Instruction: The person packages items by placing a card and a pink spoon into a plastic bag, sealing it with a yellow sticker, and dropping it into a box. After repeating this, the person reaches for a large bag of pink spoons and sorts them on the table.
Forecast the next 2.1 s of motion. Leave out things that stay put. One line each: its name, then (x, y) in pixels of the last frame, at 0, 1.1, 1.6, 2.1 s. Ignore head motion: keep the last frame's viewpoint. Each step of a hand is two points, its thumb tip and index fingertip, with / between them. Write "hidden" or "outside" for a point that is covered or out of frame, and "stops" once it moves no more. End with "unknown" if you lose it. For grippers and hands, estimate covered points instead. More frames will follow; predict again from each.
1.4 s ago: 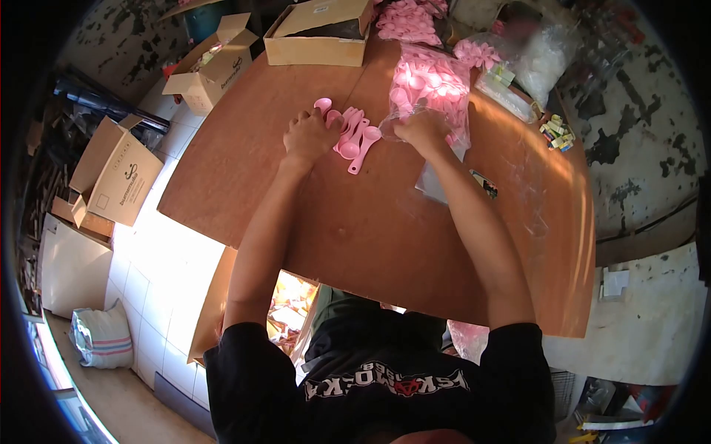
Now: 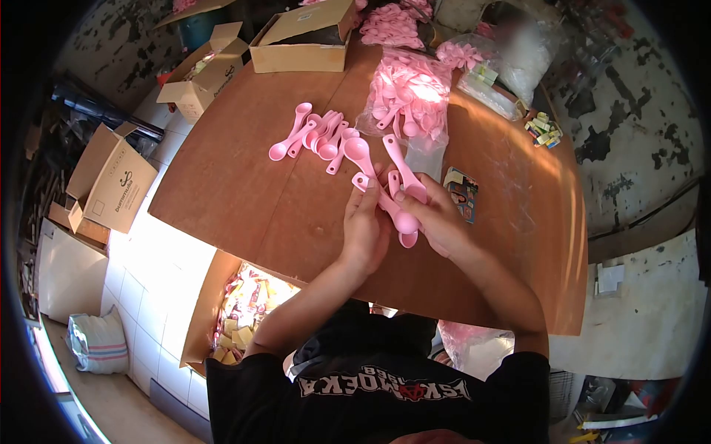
bunch of pink measuring spoons: (391, 191) (327, 193) (280, 137) (320, 101)
pink measuring spoon: hidden hidden (408, 128) (337, 116)
left hand: (370, 179)/(384, 169) (329, 181)/(326, 176) (292, 124)/(292, 121) (329, 108)/(317, 99)
right hand: (400, 191)/(395, 181) (392, 129)/(396, 124) (418, 131)/(422, 128) (338, 133)/(338, 126)

